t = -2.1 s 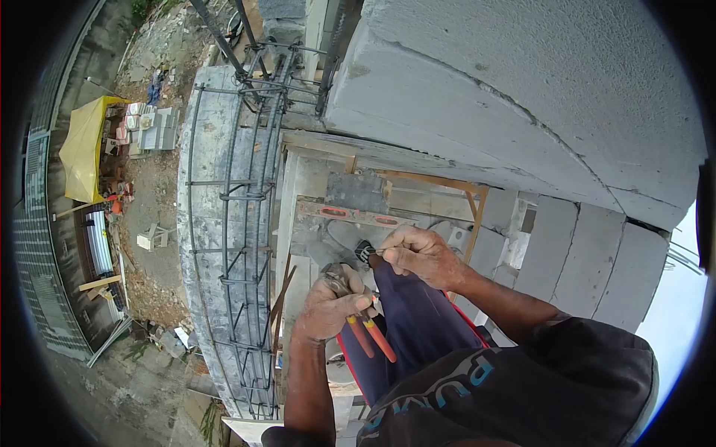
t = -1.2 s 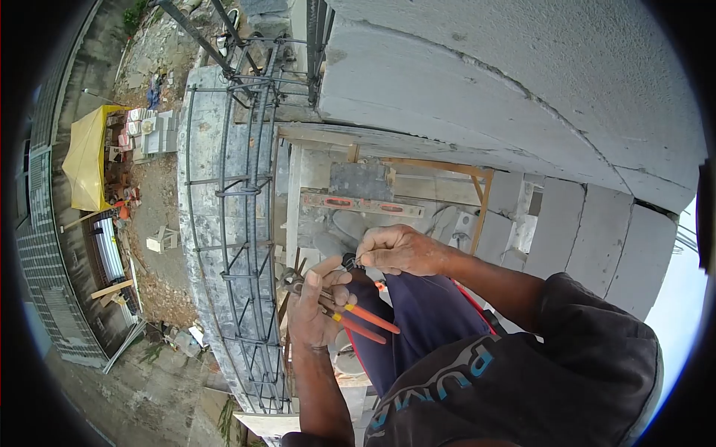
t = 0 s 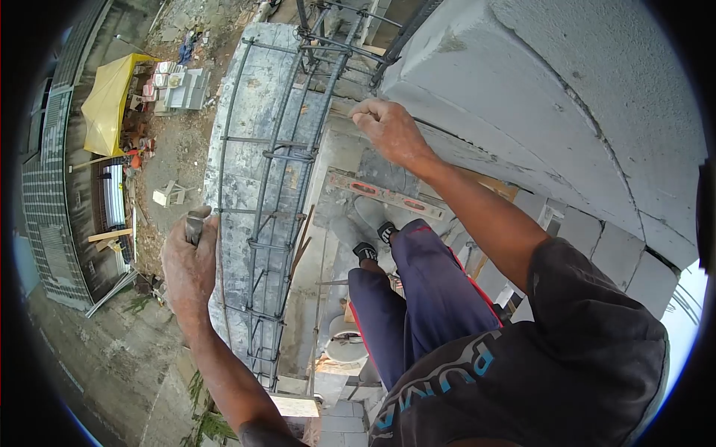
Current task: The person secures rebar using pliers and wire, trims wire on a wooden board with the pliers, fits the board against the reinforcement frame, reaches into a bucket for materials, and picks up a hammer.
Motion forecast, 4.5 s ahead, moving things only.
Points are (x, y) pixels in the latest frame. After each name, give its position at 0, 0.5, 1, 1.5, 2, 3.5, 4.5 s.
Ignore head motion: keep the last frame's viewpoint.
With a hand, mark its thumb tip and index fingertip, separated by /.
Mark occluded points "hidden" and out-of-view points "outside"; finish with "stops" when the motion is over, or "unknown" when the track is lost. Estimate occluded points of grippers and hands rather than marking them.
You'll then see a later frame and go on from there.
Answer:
pliers with orange-red handles: (194, 237) (246, 185) (256, 181) (259, 183) (251, 200) (266, 183) (262, 166)
short piece of thin tie wire: (348, 115) (320, 116) (302, 136) hidden hidden (279, 144) (281, 138)
left hand: (211, 221)/(206, 216) (266, 163)/(265, 158) (276, 158)/(267, 152) (274, 163)/(267, 158) (275, 159)/(270, 159) (281, 159)/(277, 156) (287, 151)/(273, 143)
right hand: (360, 118)/(356, 119) (326, 121)/(322, 126) (318, 139)/(321, 138) (308, 133)/(314, 138) (327, 135)/(322, 133) (297, 158)/(288, 148) (292, 139)/(295, 131)

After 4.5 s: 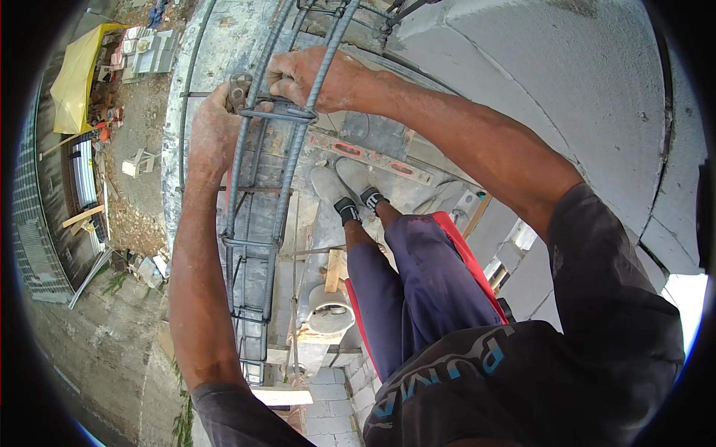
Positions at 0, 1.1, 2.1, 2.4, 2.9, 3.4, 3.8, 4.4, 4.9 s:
pliers with orange-red handles: (235, 129) (235, 144) (230, 131) (232, 154) (232, 152) (188, 160) (304, 315) (527, 235) (200, 29)
left hand: (269, 107)/(250, 98) (273, 105)/(247, 98) (268, 104)/(245, 99) (268, 102)/(244, 95) (269, 101)/(244, 95) (221, 114)/(197, 114) (226, 277)/(259, 278) (266, 219)/(218, 214) (243, 218)/(223, 223)
right hand: (276, 91)/(280, 80) (268, 91)/(265, 85) (277, 80)/(279, 77) (288, 80)/(288, 77) (296, 92)/(302, 96) (394, 99)/(390, 111) (358, 357)/(367, 306) (526, 306)/(521, 242) outside/(222, 14)

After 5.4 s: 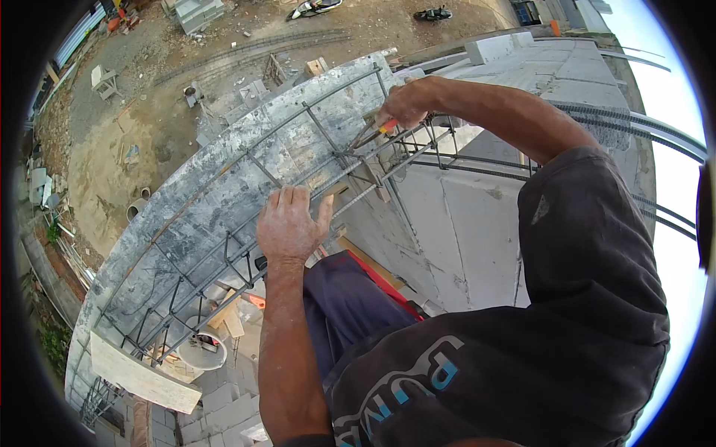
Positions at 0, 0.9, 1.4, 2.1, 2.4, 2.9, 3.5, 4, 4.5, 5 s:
pliers with orange-red handles: (381, 129) (376, 131) (374, 124) (368, 120) (363, 113) (366, 118) (371, 123) (375, 128) (372, 121) (366, 123)
right hand: (405, 123)/(385, 127) (401, 124)/(387, 130) (389, 121)/(381, 105) (389, 116)/(364, 99) (373, 94)/(357, 96) (385, 104)/(370, 98) (389, 121)/(396, 106) (403, 135)/(403, 122) (396, 108)/(384, 99) (380, 128)/(393, 97)

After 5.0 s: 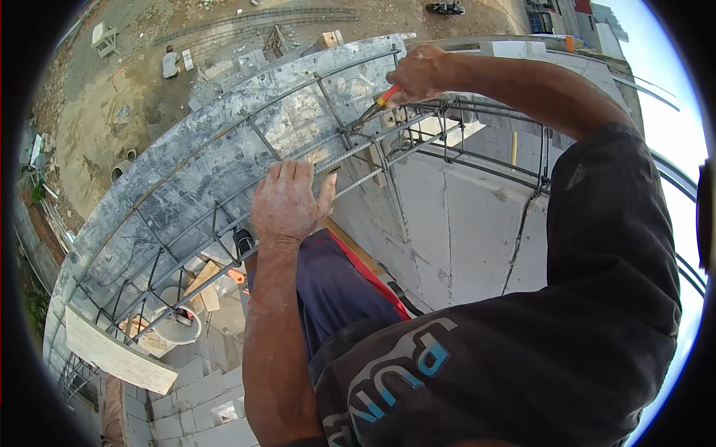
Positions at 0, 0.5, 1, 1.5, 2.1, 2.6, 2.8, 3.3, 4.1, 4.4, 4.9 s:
pliers with orange-red handles: (380, 104) (387, 105) (383, 102) (389, 107) (387, 104) (389, 103) (391, 101) (392, 116) (389, 106) stops
right hand: (395, 111)/(412, 82) (427, 103)/(420, 93) (411, 90)/(383, 80) (431, 101)/(393, 85) (433, 96)/(405, 85) (418, 95)/(410, 85) (417, 93)/(409, 84) (425, 115)/(420, 102) (419, 91)/(396, 77) (419, 94)/(404, 81) (417, 111)/(423, 99)

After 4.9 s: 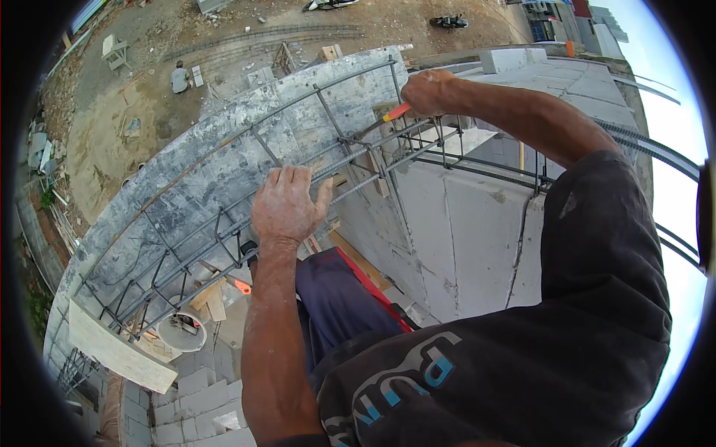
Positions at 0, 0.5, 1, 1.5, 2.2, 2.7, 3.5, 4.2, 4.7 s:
pliers with orange-red handles: (385, 118) (390, 120) (384, 114) (384, 116) (384, 116) (388, 117) (381, 111) (383, 104) (448, 248)
left hand: (325, 183)/(303, 178) (327, 182)/(303, 179) (325, 184)/(303, 181) (325, 182)/(302, 181) (327, 183)/(304, 181) (327, 182)/(304, 176) (325, 183)/(302, 180) (332, 187)/(307, 174) (256, 373)/(236, 346)
right hand: (412, 117)/(418, 106) (427, 138)/(421, 121) (412, 107)/(390, 93) (406, 121)/(415, 119) (410, 118)/(396, 92) (381, 108)/(414, 119) (403, 111)/(409, 99) (386, 114)/(413, 113) (414, 281)/(435, 277)

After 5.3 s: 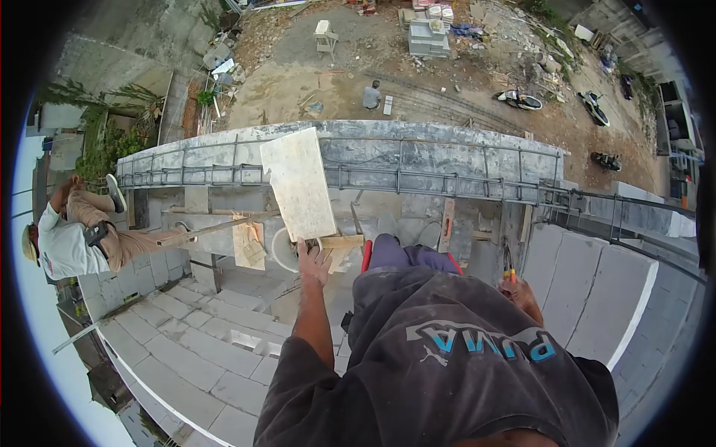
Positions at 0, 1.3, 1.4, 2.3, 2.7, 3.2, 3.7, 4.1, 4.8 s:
pliers with orange-red handles: (509, 272) (525, 297) (544, 303) (639, 359) (640, 353) stops
pale wooden board: (299, 184) (437, 163) (444, 162) (578, 140) (583, 136) (603, 169) (595, 173) (590, 144) (592, 161)
left hand: (298, 241)/(310, 243) (417, 187)/(403, 166) (424, 179)/(409, 162) (618, 158)/(613, 138) (615, 144)/(611, 128) (616, 176)/(619, 170) (607, 179)/(609, 176) (605, 123)/(604, 108) (606, 140)/(604, 144)
right hand: (499, 281)/(500, 283) (513, 300)/(507, 307) (533, 305)/(525, 312) (640, 351)/(629, 352) (639, 346)/(630, 347) (636, 345)/(630, 347) stops

